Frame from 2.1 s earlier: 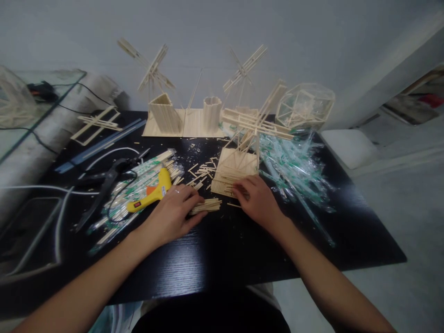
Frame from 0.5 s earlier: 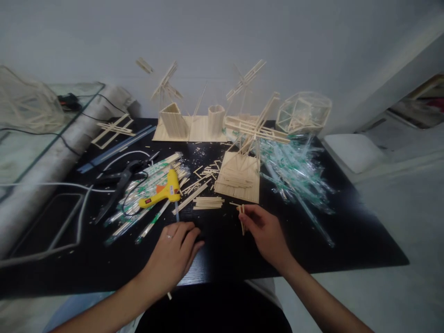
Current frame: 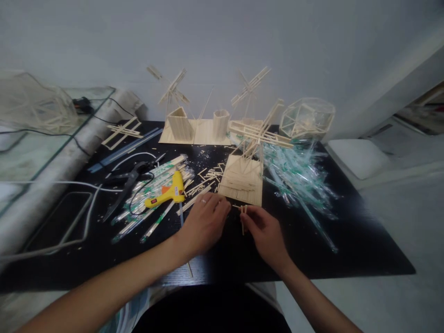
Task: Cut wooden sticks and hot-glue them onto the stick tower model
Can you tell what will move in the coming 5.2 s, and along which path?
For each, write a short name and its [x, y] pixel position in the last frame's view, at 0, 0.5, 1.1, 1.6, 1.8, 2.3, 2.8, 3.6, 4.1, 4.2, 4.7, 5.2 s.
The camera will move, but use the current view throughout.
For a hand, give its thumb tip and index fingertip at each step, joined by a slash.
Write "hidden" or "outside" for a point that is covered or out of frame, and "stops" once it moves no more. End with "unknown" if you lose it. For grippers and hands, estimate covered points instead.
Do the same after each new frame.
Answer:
yellow hot glue gun: [171, 191] [171, 191] [171, 191] [171, 191] [171, 191] [172, 190] [156, 168] [170, 169] [189, 182] [189, 185] [192, 189] [194, 192]
short wooden stick: [243, 220] [246, 223] [228, 228] [215, 234] [215, 236] [215, 236] [214, 243] [223, 196] stops
short wooden stick: [189, 266] [186, 261] [209, 238] stops
left hand: [221, 209]/[224, 211] [184, 259]/[186, 259] [207, 232]/[204, 240] [145, 203]/[144, 196] [121, 188]/[114, 184] [162, 204]/[165, 187] [163, 177]/[164, 177] [176, 170]/[186, 184] [189, 188]/[194, 202] [190, 190]/[193, 204] [192, 194]/[194, 207] [193, 197]/[192, 211]
right hand: [240, 213]/[239, 213] [246, 215]/[244, 216] [224, 224]/[222, 211] [223, 260]/[212, 233] [217, 257]/[206, 234] [219, 262]/[208, 232] [220, 253]/[208, 236] [219, 215]/[220, 190] [229, 211]/[226, 182] [230, 211]/[227, 182] [232, 214]/[227, 184] [228, 216]/[224, 182]

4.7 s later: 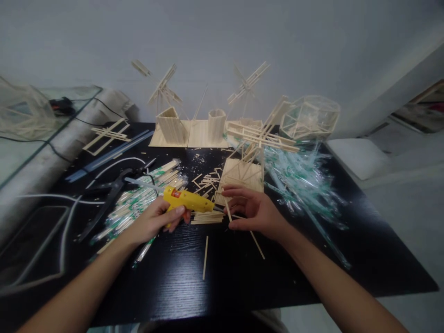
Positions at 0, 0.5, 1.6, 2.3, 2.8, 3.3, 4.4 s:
yellow hot glue gun: [185, 202] [186, 206] [183, 201] [180, 195] [178, 191] [148, 175] [146, 197]
left hand: [184, 208]/[187, 221] [185, 211]/[185, 226] [186, 206]/[181, 224] [183, 200]/[169, 226] [182, 197]/[174, 220] [152, 188]/[149, 181] [206, 284]/[210, 240]
right hand: [231, 233]/[225, 195] [227, 234]/[222, 192] [226, 239]/[222, 193] [226, 241]/[223, 194] [227, 241]/[224, 192] [227, 228]/[230, 187] [226, 223]/[230, 185]

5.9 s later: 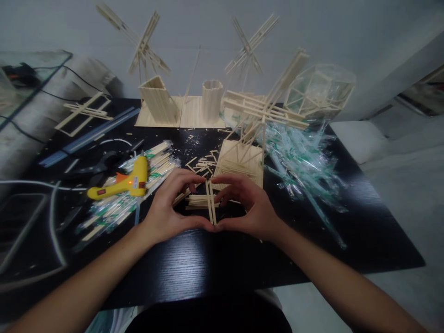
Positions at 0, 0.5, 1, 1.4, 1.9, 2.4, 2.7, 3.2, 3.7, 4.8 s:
short wooden stick: [212, 203] [212, 202] [210, 202] [216, 209] [216, 207] [215, 209] [215, 207] [216, 213] stops
short wooden stick: [209, 203] [209, 203] [208, 202] [214, 209] [215, 207] [214, 209] [214, 208] [214, 214] stops
left hand: [214, 227]/[206, 182] [215, 228]/[207, 183] [214, 226]/[205, 181] [217, 236]/[211, 186] [217, 234]/[218, 185] [216, 232]/[216, 187] [216, 232]/[216, 188] [218, 240]/[214, 190] [218, 243]/[214, 193] [221, 245]/[211, 189]
right hand: [215, 234]/[218, 181] [215, 233]/[217, 181] [221, 217]/[212, 188] [218, 205]/[212, 209] [218, 204]/[214, 206] [216, 205]/[214, 206] [217, 206]/[213, 207] [219, 209]/[209, 209] [218, 214]/[210, 215] [218, 229]/[208, 226]

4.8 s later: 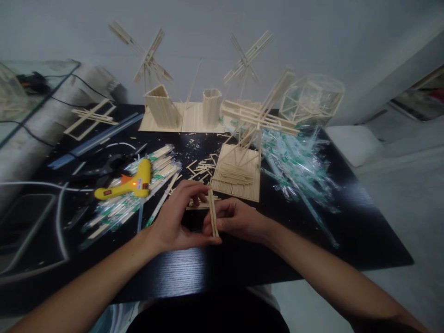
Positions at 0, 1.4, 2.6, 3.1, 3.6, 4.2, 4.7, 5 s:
short wooden stick: [214, 214] [210, 215] [207, 186] [208, 186] [205, 189] [206, 188] [206, 181] [209, 186]
short wooden stick: [212, 214] [208, 216] [206, 188] [207, 188] [205, 190] [206, 189] [206, 183] [209, 188]
left hand: [220, 242]/[211, 190] [205, 193]/[201, 204] [193, 182]/[190, 189] [192, 182]/[191, 188] [196, 191]/[198, 181] [198, 191]/[200, 186] [191, 184]/[194, 183] [196, 187]/[197, 185]
right hand: [217, 226]/[208, 224] [211, 227]/[204, 225] [224, 186]/[219, 189] [221, 186]/[220, 194] [221, 189]/[220, 196] [216, 198]/[220, 193] [226, 183]/[229, 191] [221, 190]/[226, 185]

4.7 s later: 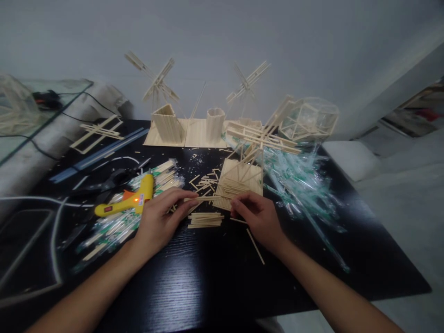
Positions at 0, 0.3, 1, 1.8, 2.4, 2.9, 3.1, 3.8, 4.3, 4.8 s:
short wooden stick: [210, 198] [213, 203] [216, 209] [213, 208] [213, 206] [212, 203] [213, 205] [213, 205] [214, 204] [212, 208]
short wooden stick: [210, 200] [213, 205] [216, 211] [213, 210] [213, 208] [212, 205] [213, 206] [213, 205] [214, 206] [212, 209]
left hand: [195, 201]/[198, 199] [200, 204]/[201, 202] [206, 217]/[208, 212] [205, 210]/[204, 206] [199, 207]/[198, 215] [195, 202]/[194, 210] [196, 203]/[195, 212] [196, 203]/[196, 211] [196, 203]/[196, 212] [206, 213]/[208, 207]
right hand: [230, 200]/[233, 208] [226, 208]/[230, 201] [225, 211]/[224, 208] [226, 209]/[227, 205] [227, 208]/[229, 205] [230, 203]/[226, 208] [230, 202]/[228, 214] [230, 201]/[228, 213] [229, 201]/[227, 213] [227, 204]/[226, 217]

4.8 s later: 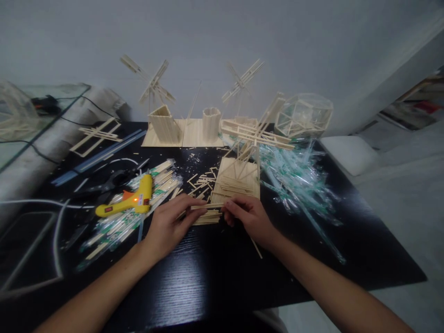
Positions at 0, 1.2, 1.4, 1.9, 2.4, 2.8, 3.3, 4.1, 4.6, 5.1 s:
yellow hot glue gun: [137, 200] [137, 200] [137, 200] [137, 200] [137, 200] [137, 200] [137, 200] [137, 200] [139, 198] [136, 183]
short wooden stick: [210, 205] [214, 210] [213, 211] [212, 207] [212, 206] [211, 206] [209, 205] [229, 196] hidden hidden
short wooden stick: [210, 207] [214, 212] [213, 213] [212, 209] [212, 208] [211, 208] [209, 207] [229, 198] hidden hidden
short wooden stick: [256, 247] [256, 247] [256, 247] [256, 247] [256, 247] [256, 247] [256, 247] [245, 237] [229, 217] [231, 199]
left hand: [203, 211]/[206, 205] [205, 215]/[208, 211] [205, 215]/[208, 211] [203, 212]/[204, 207] [202, 211]/[202, 207] [199, 203]/[194, 214] [195, 202]/[192, 213] [192, 202]/[185, 213] [126, 212]/[129, 197] [135, 197]/[132, 181]
right hand: [223, 201]/[223, 214] [220, 212]/[219, 209] [220, 213]/[219, 210] [219, 211]/[219, 208] [218, 211]/[219, 206] [218, 212]/[219, 206] [222, 203]/[221, 213] [252, 242]/[248, 241] [229, 212]/[231, 216] [229, 208]/[232, 185]

